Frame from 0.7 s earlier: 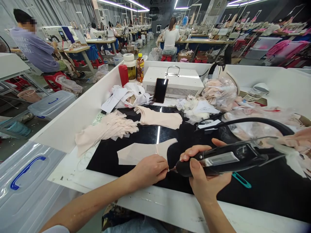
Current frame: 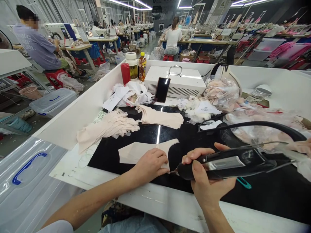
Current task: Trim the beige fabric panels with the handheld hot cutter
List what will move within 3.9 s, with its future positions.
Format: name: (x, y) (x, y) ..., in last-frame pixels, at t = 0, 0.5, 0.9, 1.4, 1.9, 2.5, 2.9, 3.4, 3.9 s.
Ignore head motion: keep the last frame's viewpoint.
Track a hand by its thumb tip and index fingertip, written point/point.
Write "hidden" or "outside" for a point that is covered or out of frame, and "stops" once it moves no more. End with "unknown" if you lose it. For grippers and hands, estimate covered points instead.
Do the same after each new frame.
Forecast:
black handheld hot cutter: (226, 164) (227, 165) (227, 165) (232, 164) (223, 161) (222, 162) (243, 162) (240, 148) (233, 147)
beige fabric panel: (148, 151) (148, 151) (148, 152) (148, 152) (148, 152) (149, 152) (147, 155) (143, 160) (141, 160)
left hand: (169, 171)/(166, 165) (169, 165)/(168, 167) (169, 164)/(168, 166) (168, 163)/(168, 166) (168, 164)/(168, 167) (169, 164)/(168, 166) (164, 173)/(165, 174) (173, 173)/(176, 171) (173, 169)/(177, 163)
right hand: (191, 157)/(214, 147) (192, 158)/(214, 147) (192, 158)/(214, 146) (195, 155)/(220, 143) (191, 154)/(213, 144) (190, 154)/(211, 145) (202, 153)/(236, 144) (207, 143)/(235, 135) (200, 143)/(228, 133)

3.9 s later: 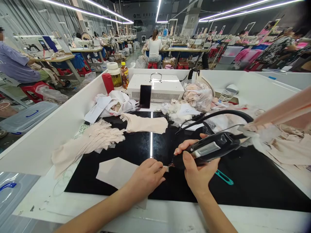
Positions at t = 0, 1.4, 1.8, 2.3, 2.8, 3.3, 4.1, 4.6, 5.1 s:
black handheld hot cutter: (207, 150) (205, 148) (211, 153) (215, 158) (215, 158) (203, 153) (205, 151) (205, 158) (212, 158)
left hand: (163, 178)/(166, 170) (164, 177)/(167, 168) (165, 177)/(167, 168) (156, 177)/(161, 175) (152, 174)/(160, 174) stops
right hand: (180, 149)/(202, 137) (181, 145)/(200, 135) (184, 150)/(204, 140) (186, 153)/(207, 143) (187, 153)/(208, 144) (178, 149)/(197, 138) (181, 147)/(201, 138) (179, 154)/(196, 142) (185, 154)/(204, 144)

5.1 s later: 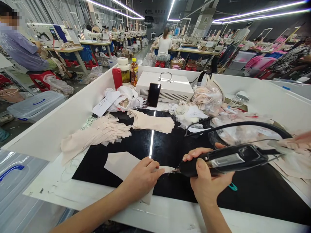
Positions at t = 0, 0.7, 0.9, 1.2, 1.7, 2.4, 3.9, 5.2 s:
black handheld hot cutter: (224, 161) (231, 177) (232, 181) (234, 184) (232, 185) (215, 162) (216, 170) (201, 158)
left hand: (154, 172)/(163, 172) (146, 174)/(155, 170) (150, 174)/(156, 168) (154, 177)/(158, 170) (167, 202)/(166, 175) (165, 203)/(167, 175) (161, 198)/(163, 176) (164, 198)/(164, 177)
right hand: (195, 154)/(216, 146) (195, 166)/(220, 157) (194, 169)/(220, 160) (194, 170)/(220, 162) (194, 172)/(219, 163) (184, 156)/(205, 147) (184, 163)/(206, 153) (175, 154)/(194, 144)

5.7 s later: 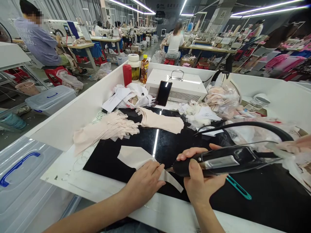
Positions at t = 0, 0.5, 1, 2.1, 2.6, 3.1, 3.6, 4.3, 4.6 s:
black handheld hot cutter: (218, 162) (216, 162) (211, 156) (210, 155) (207, 154) (206, 155) (206, 156) (212, 157) (210, 157)
left hand: (167, 181)/(165, 166) (163, 182)/(163, 172) stops
right hand: (188, 155)/(209, 147) (187, 154)/(207, 147) (183, 151)/(203, 142) (183, 149)/(203, 141) (180, 150)/(199, 141) (179, 150)/(199, 141) (180, 151)/(200, 141) stops

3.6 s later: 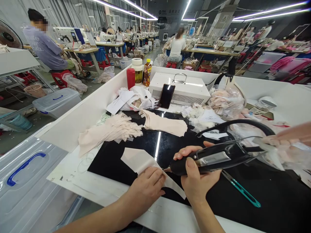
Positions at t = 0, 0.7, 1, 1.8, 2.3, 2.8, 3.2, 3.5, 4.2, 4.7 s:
black handheld hot cutter: (212, 159) (218, 161) (216, 161) (215, 157) (231, 160) (235, 166) (248, 177) (246, 180) (237, 182) (237, 183)
beige fabric panel: (149, 166) (150, 166) (150, 166) (147, 164) (145, 159) (146, 165) (147, 170) stops
left hand: (167, 189)/(166, 176) (167, 189)/(166, 176) (168, 188)/(166, 176) (160, 177)/(163, 176) (147, 162)/(156, 162) unknown
right hand: (185, 154)/(205, 145) (189, 154)/(208, 146) (187, 155)/(206, 146) (193, 152)/(209, 144) (213, 152)/(226, 146) (217, 158)/(229, 149) (215, 166)/(236, 155) (210, 169)/(229, 158) (204, 173)/(223, 160) (201, 173)/(221, 161)

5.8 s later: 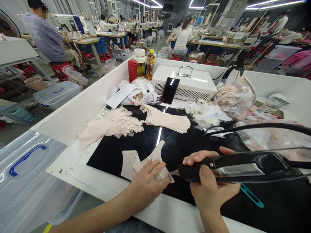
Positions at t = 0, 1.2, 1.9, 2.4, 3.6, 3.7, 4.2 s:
black handheld hot cutter: (232, 170) (231, 175) (222, 166) (217, 161) (224, 173) (224, 173) (218, 165)
beige fabric panel: (147, 166) (147, 173) (146, 173) (147, 174) (151, 186) stops
left hand: (162, 180)/(171, 178) (165, 185)/(166, 180) (159, 181)/(166, 177) (163, 188)/(167, 179) (154, 178)/(160, 175) stops
right hand: (198, 159)/(219, 149) (196, 166)/(218, 155) (190, 156)/(210, 148) (187, 152)/(205, 146) (190, 163)/(211, 154) (191, 164)/(211, 153) (186, 156)/(205, 147)

